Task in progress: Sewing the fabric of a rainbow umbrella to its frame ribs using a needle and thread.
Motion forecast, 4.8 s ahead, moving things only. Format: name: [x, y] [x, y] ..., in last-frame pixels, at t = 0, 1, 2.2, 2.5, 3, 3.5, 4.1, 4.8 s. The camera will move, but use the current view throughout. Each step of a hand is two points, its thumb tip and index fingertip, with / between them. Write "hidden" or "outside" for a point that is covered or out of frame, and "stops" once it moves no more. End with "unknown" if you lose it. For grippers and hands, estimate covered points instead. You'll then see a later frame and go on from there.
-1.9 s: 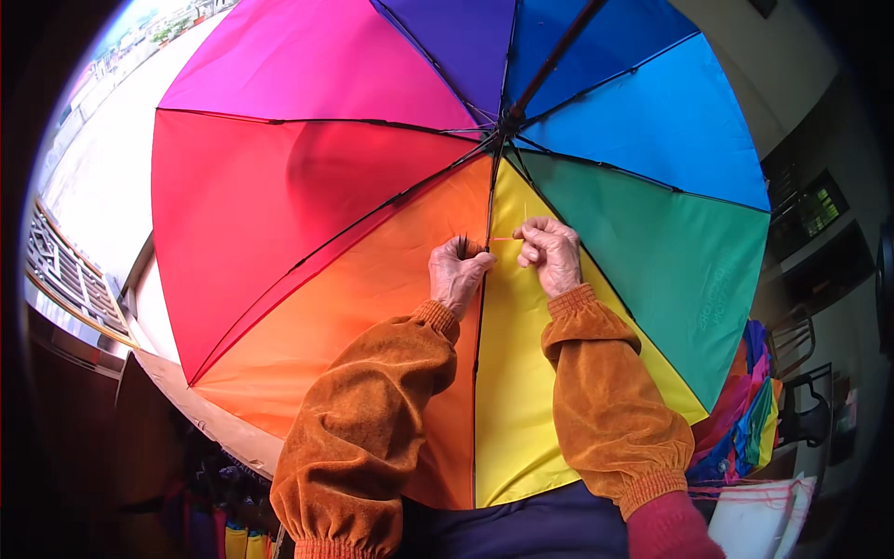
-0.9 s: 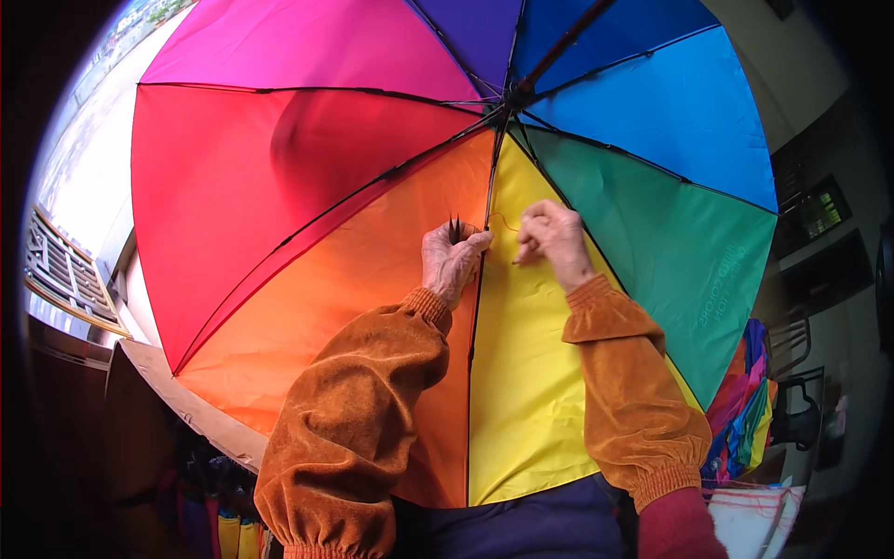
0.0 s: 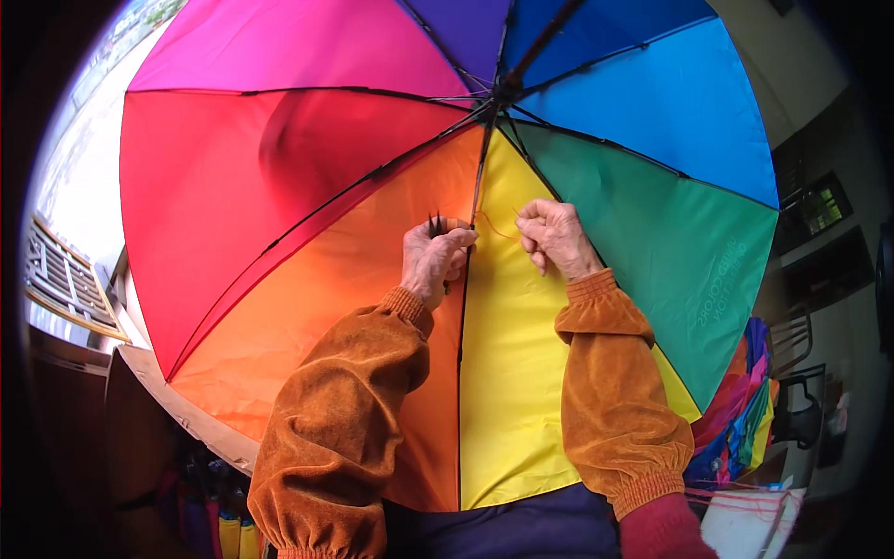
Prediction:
sewing needle with thread: [515, 218] [479, 219] [528, 206] [535, 210] [486, 220] [617, 207] [489, 235] [478, 224]
small black thread snips: [436, 228] [432, 224] [431, 220] [437, 222] [455, 221] [453, 228] [446, 227] [467, 242]
left hand: [471, 234]/[466, 233] [461, 223]/[460, 231] [447, 206]/[446, 220] [458, 209]/[454, 222] [477, 213]/[471, 225] [483, 230]/[472, 237] [471, 222]/[471, 230] [488, 238]/[484, 248]
right hand: [521, 221]/[520, 229] [488, 220]/[489, 222] [532, 203]/[531, 201] [540, 206]/[538, 202] [496, 224]/[497, 221] [617, 223]/[612, 224] [501, 236]/[498, 234] [479, 225]/[485, 219]

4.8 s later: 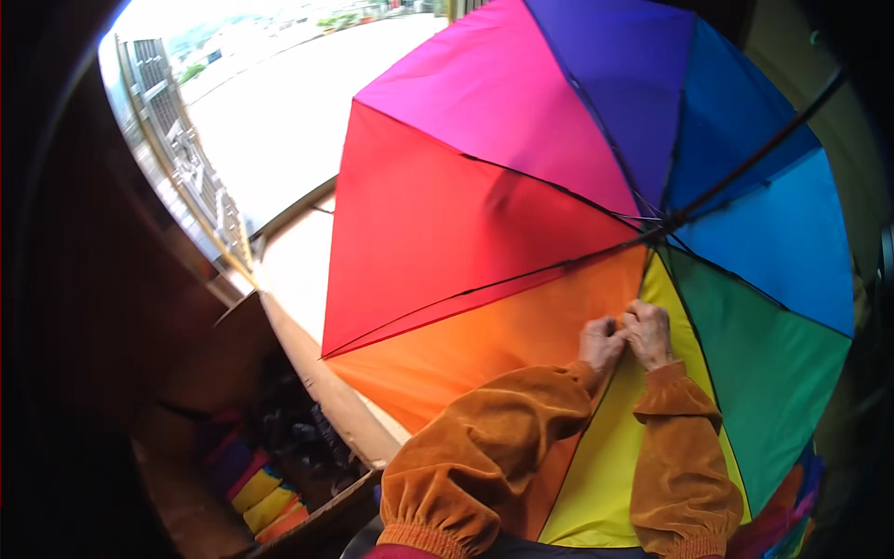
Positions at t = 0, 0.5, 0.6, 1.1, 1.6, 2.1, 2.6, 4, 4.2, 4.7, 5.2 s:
sewing needle with thread: [623, 316] [656, 241] [671, 223] [643, 290] [631, 316] [627, 311] [661, 281] [632, 219] [640, 298] [635, 310] [632, 307]
small black thread snips: [609, 328] [609, 323] [609, 325] [604, 304] [601, 308] [605, 310] [599, 307] [615, 308] stops
left hand: [625, 329]/[620, 336] [630, 324]/[621, 337] [629, 329]/[618, 340] [624, 305]/[619, 314] [623, 314]/[615, 321] [627, 315]/[621, 322] [624, 302]/[619, 310] [633, 306]/[630, 313] stops
right hand: [624, 317]/[629, 313] [665, 243]/[660, 253] [673, 236]/[667, 244] [654, 289]/[653, 297] [639, 324]/[638, 323] [636, 321]/[631, 317] [660, 281]/[656, 288] [640, 218]/[635, 225] [646, 293]/[647, 297] [643, 318]/[645, 323] [642, 309]/[641, 314]

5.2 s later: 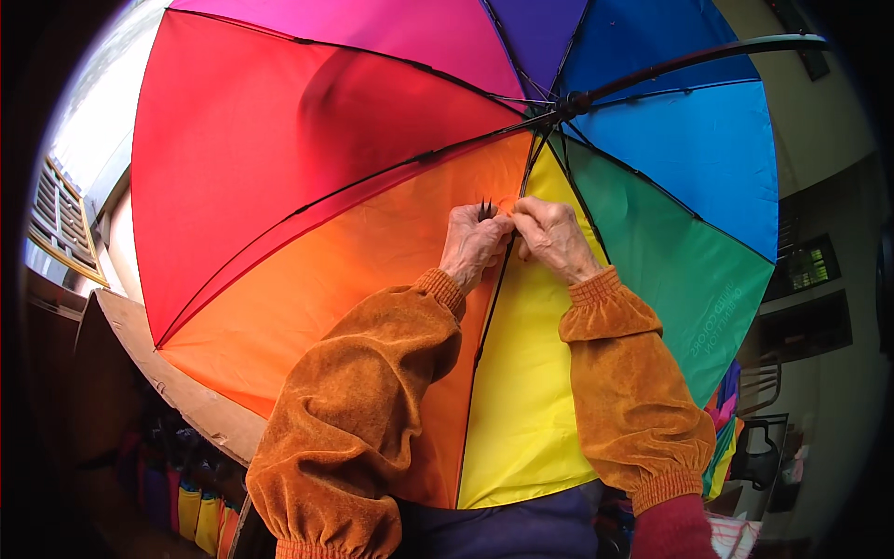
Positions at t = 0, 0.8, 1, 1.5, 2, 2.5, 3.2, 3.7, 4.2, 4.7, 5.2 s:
rainbow umbrella: [539, 126] [538, 125] [538, 120] [539, 120] [537, 122] [536, 123] [511, 103] [505, 129] [539, 122] stops
sewing needle with thread: [510, 214] [515, 102] [495, 105] [478, 123] [526, 235] [518, 301] [559, 254] [587, 291] [583, 303] [478, 311] [469, 332]
small black thread snips: [485, 212] [497, 221] [497, 216] [506, 217] hidden hidden hidden hidden [424, 322] stops
left hand: [511, 217]/[504, 229] [495, 224]/[493, 225] [498, 224]/[494, 226] [504, 219]/[499, 220] [500, 238]/[498, 230] [471, 203]/[448, 186] [406, 279]/[390, 277] [442, 339]/[429, 331] [455, 324]/[448, 336] [454, 311]/[456, 319] [451, 317]/[452, 319]
right hand: [523, 216]/[522, 222] [524, 99]/[517, 109] [500, 103]/[497, 111] [485, 121]/[480, 132] [536, 234]/[529, 249] [522, 310]/[515, 312] [567, 258]/[566, 262] [593, 292]/[584, 303] [592, 305]/[581, 315] [482, 322]/[485, 324] [477, 335]/[471, 337]

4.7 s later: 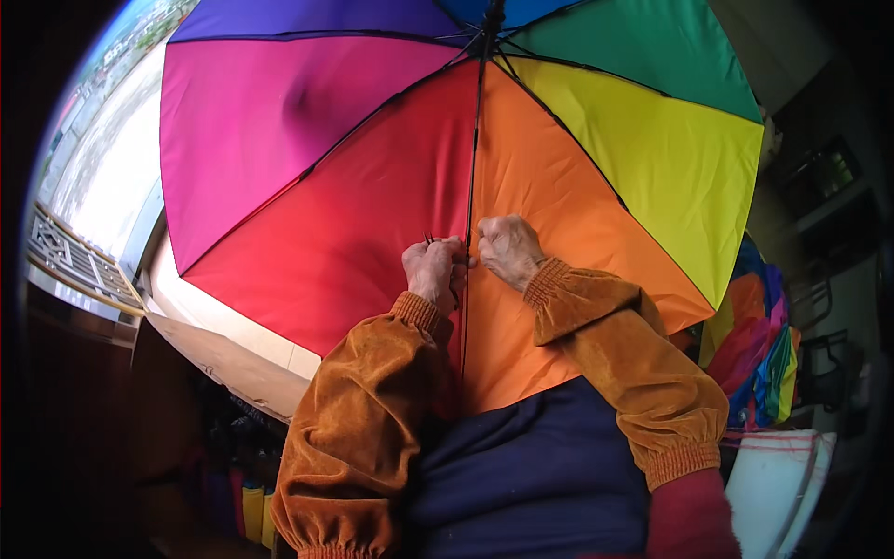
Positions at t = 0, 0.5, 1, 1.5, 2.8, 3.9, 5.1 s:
sewing needle with thread: [478, 232] [475, 254] [472, 221] [466, 224] [470, 225] [507, 227] [465, 238]
small black thread snips: [430, 243] [427, 245] [443, 238] [440, 238] [449, 237] [420, 242] [418, 237]
right hand: [483, 242]/[488, 244] [484, 256]/[478, 259] [478, 220]/[479, 233] [472, 218]/[484, 237] [476, 221]/[484, 237] [501, 223]/[501, 227] [474, 246]/[476, 250]

